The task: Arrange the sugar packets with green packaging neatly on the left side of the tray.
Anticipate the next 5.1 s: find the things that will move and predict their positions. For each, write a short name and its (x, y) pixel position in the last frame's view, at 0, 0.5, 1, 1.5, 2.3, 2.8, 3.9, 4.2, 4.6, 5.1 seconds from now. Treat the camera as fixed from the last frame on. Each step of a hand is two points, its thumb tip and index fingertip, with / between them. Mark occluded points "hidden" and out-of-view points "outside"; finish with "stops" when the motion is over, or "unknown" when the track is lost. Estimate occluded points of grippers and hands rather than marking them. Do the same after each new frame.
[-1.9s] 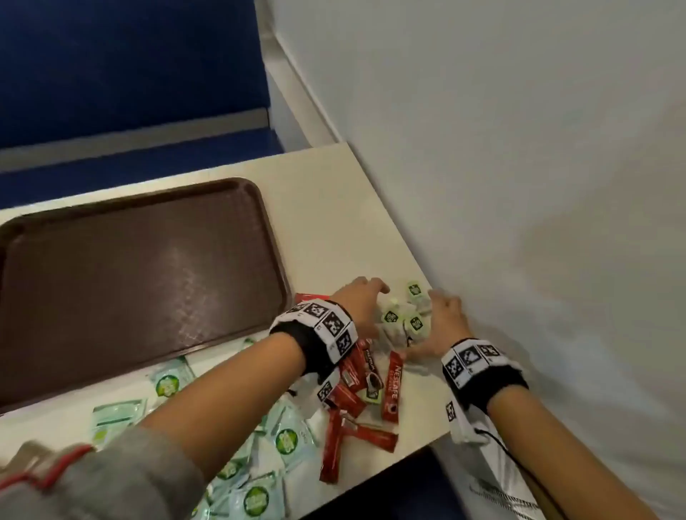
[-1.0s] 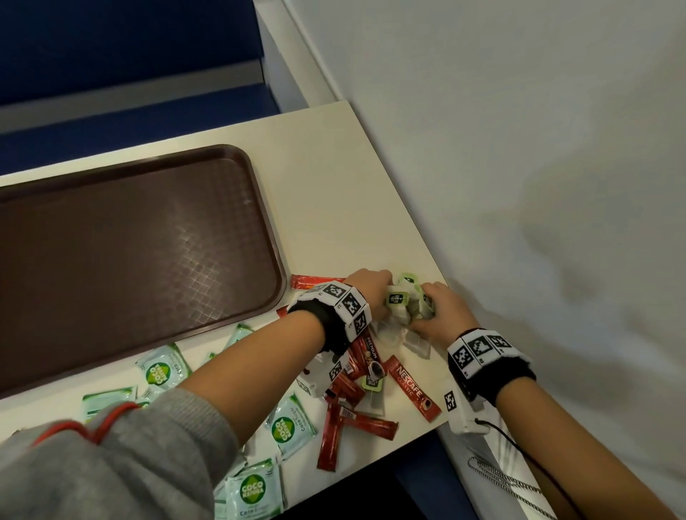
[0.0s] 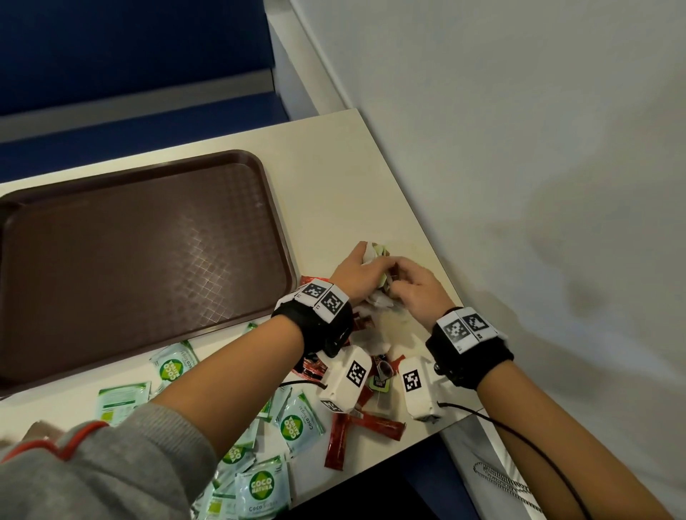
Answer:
bunch of green-tagged tea bags: (378, 268) (364, 273) (364, 268) (344, 261) (343, 272) (341, 295) (316, 284) (317, 281) (316, 283) (220, 289)
left hand: (400, 257)/(389, 263) (377, 255)/(368, 261) (375, 257)/(372, 258) (353, 239)/(356, 237) (373, 257)/(357, 264) (362, 286)/(345, 287) (332, 275)/(322, 274) (334, 274)/(324, 274) (334, 275)/(326, 271) (238, 276)/(239, 280)
right hand: (387, 289)/(375, 268) (381, 290)/(395, 254) (394, 273)/(397, 260) (375, 256)/(377, 252) (347, 293)/(366, 252) (376, 422)/(364, 373) (379, 328)/(374, 278) (377, 324)/(365, 289) (365, 298)/(368, 288) (237, 266)/(240, 262)

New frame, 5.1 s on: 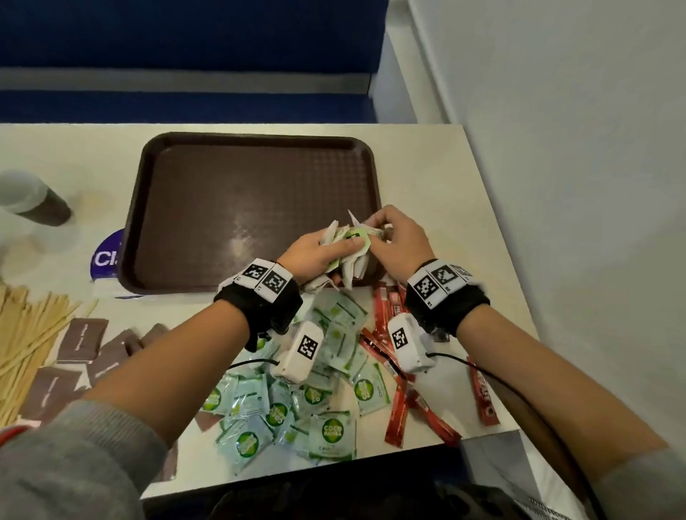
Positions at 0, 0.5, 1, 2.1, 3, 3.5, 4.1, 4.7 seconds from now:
bunch of green-tagged tea bags: (346, 250) (222, 218) (174, 204) (147, 169) (134, 160) (140, 165) stops
green-tagged tea bag: hidden hidden (209, 159) (171, 140) (145, 122) stops
left hand: (365, 242)/(363, 246) (241, 206)/(238, 205) (188, 183)/(182, 193) (157, 147)/(154, 157) (135, 133)/(151, 155) (140, 134)/(159, 150) (144, 144)/(149, 149) (142, 132)/(155, 145)
right hand: (361, 235)/(366, 231) (232, 182)/(235, 193) (206, 170)/(208, 156) (181, 136)/(190, 137) (152, 150)/(143, 146) (164, 132)/(165, 126) (149, 128)/(153, 132) (151, 137)/(145, 136)

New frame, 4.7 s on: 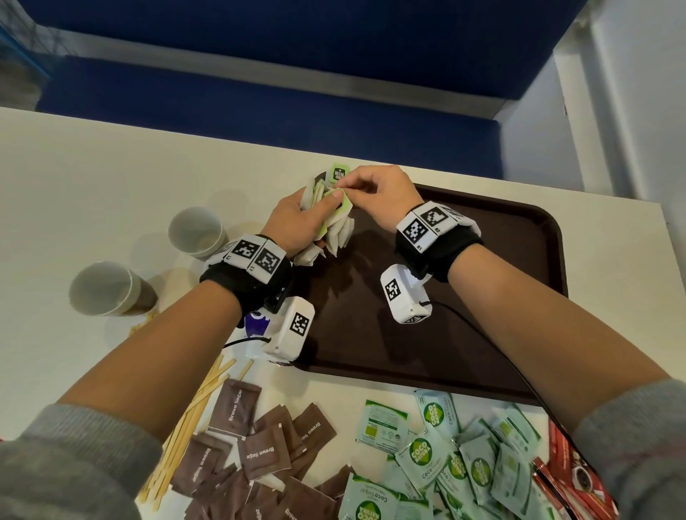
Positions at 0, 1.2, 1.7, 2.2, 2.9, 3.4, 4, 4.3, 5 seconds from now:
bunch of green-tagged tea bags: (327, 219) (306, 221) (307, 221) (305, 213) stops
green-tagged tea bag: (342, 196) (342, 192) (332, 189) (334, 179) stops
green-tagged tea bag: hidden hidden hidden hidden (329, 205) (340, 189) (355, 179) (346, 187) (330, 208)
left hand: (338, 187)/(342, 198) (309, 191)/(313, 201) (312, 193)/(314, 203) (312, 187)/(318, 202) (322, 196)/(327, 203) (316, 196)/(314, 197) (316, 208)/(308, 204) (321, 195)/(321, 192) (321, 196)/(319, 196)
right hand: (341, 189)/(332, 185) (346, 187)/(349, 184) (337, 186)/(345, 174) (326, 216)/(324, 212) (329, 189)/(339, 188) (354, 188)/(345, 174) (354, 179)/(358, 172) (339, 189)/(333, 180) (327, 195)/(325, 171)

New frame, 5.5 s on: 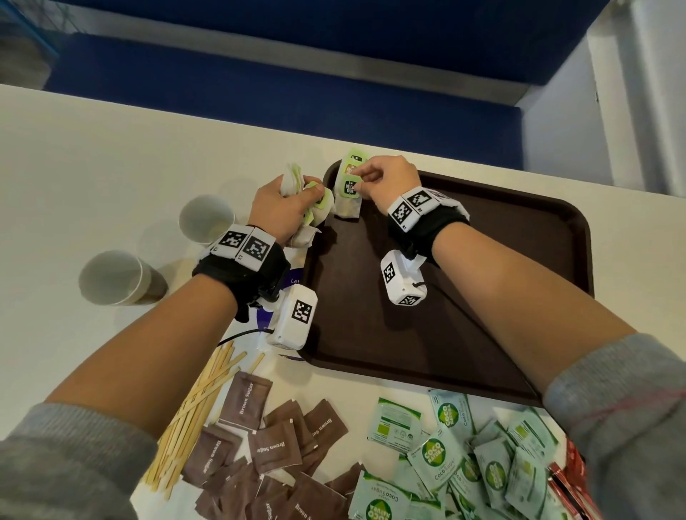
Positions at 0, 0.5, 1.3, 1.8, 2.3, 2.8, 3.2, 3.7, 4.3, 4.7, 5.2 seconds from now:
green-tagged tea bag: hidden hidden hidden (354, 195) (345, 206) (358, 176) (339, 201) (339, 204) (339, 204) (334, 210) (331, 216)
left hand: (320, 184)/(322, 183) (323, 186)/(324, 186) (325, 177)/(328, 182) (334, 183)/(336, 183) (332, 192)/(335, 195) (318, 180)/(315, 184) (313, 186)/(313, 187) (319, 188)/(318, 190) stops
right hand: (354, 184)/(351, 171) (350, 179)/(350, 169) (338, 199)/(334, 192) (354, 181)/(359, 161) (334, 213)/(341, 189) (357, 169)/(370, 166) (342, 194)/(348, 190) (353, 182)/(376, 163) (346, 185)/(364, 171) (340, 227)/(352, 209) (336, 227)/(351, 209)

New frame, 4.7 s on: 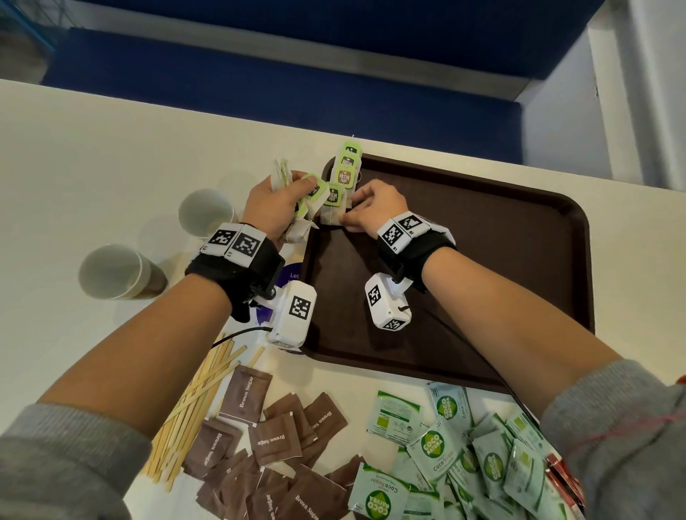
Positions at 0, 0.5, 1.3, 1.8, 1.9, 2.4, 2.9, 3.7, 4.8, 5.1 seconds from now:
bunch of green-tagged tea bags: (299, 198) (301, 199) (303, 201) (299, 206) (297, 206) (288, 207) (291, 209) (297, 207) (303, 212) (290, 207)
green-tagged tea bag: (333, 204) (330, 210) (339, 200) (338, 194) (338, 193) (338, 188) stops
green-tagged tea bag: hidden hidden hidden (338, 183) (339, 183) (340, 210) (335, 209) hidden hidden (336, 202)
green-tagged tea bag: hidden hidden hidden hidden hidden hidden hidden (318, 237) (341, 216) (338, 227)
left hand: (314, 181)/(314, 182) (317, 181)/(317, 181) (322, 181)/(320, 186) (326, 190)/(325, 192) (322, 188)/(323, 192) (314, 188)/(312, 190) (314, 191)/(314, 194) (314, 183)/(315, 193) (328, 204)/(326, 202) (311, 198)/(312, 201)
right hand: (339, 221)/(351, 203) (335, 221)/(350, 203) (348, 180)/(360, 185) (338, 170)/(342, 173) (333, 186)/(334, 177) (346, 204)/(345, 204) (340, 208)/(354, 196) (310, 234)/(320, 225) (345, 212)/(346, 210) (346, 222)/(345, 218)

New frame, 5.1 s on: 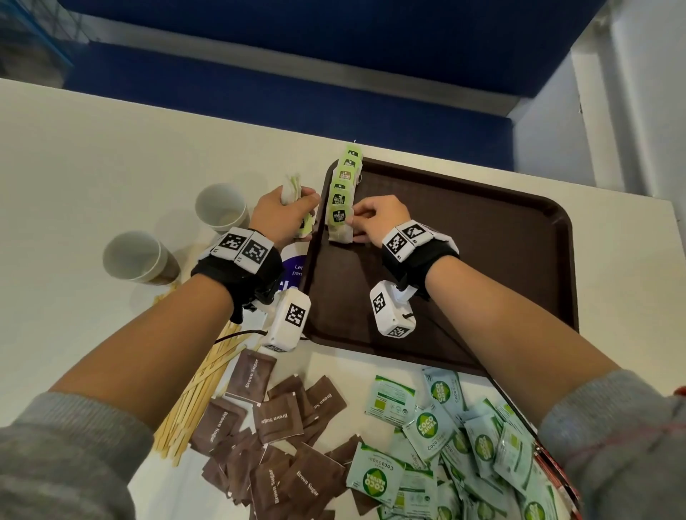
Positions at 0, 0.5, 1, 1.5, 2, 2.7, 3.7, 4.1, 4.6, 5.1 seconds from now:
bunch of green-tagged tea bags: (297, 203) (298, 207) (304, 198) (291, 198) (290, 200) (295, 203) (299, 214) (283, 213) (284, 217) (300, 215)
green-tagged tea bag: hidden hidden (321, 216) (350, 220) (328, 237) (332, 237) (332, 243) (332, 243) (332, 243) hidden
green-tagged tea bag: hidden hidden hidden hidden hidden hidden (326, 219) (332, 242) (329, 247) (329, 255)
left hand: (316, 195)/(317, 197) (319, 199)/(318, 202) (318, 184)/(306, 189) (309, 184)/(289, 192) (310, 187)/(297, 195) (314, 190)/(318, 202) (327, 216)/(329, 219) (299, 197)/(300, 205) (303, 198)/(303, 210) (335, 223)/(332, 220)
right hand: (347, 219)/(347, 216) (342, 221)/(352, 215) (315, 220)/(318, 221) (343, 212)/(352, 210) (333, 234)/(338, 229) (337, 233)/(352, 228) (328, 209)/(330, 209) (339, 237)/(342, 235) (334, 243)/(341, 241) (308, 210)/(313, 209)

